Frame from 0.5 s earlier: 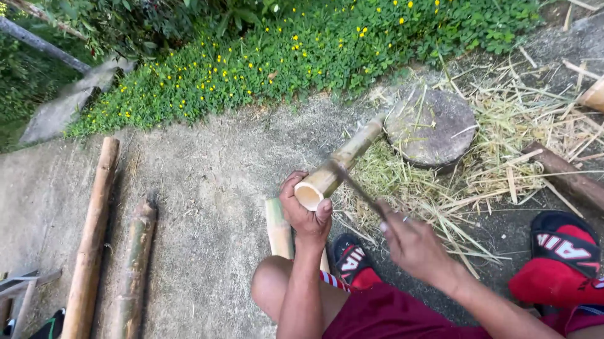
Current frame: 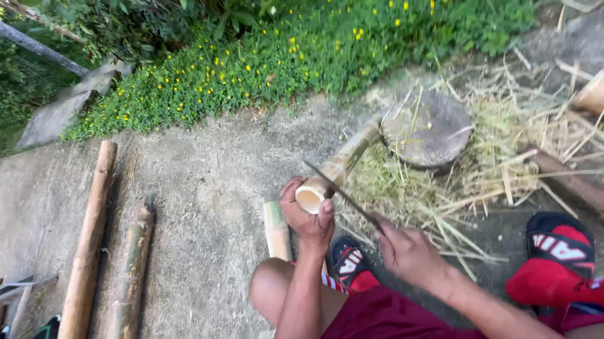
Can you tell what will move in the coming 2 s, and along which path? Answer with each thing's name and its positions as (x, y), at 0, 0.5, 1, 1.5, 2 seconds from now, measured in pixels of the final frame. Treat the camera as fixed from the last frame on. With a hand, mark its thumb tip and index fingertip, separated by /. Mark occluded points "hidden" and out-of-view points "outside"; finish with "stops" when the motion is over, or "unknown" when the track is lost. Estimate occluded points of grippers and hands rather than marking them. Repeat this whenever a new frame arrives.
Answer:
long dark machete knife: (346, 199) (348, 191) (356, 200) (361, 179) (341, 196)
right hand: (378, 238)/(369, 211) (384, 234)/(376, 208) (381, 227)/(375, 208) (387, 225)/(381, 205) (377, 235)/(372, 212)

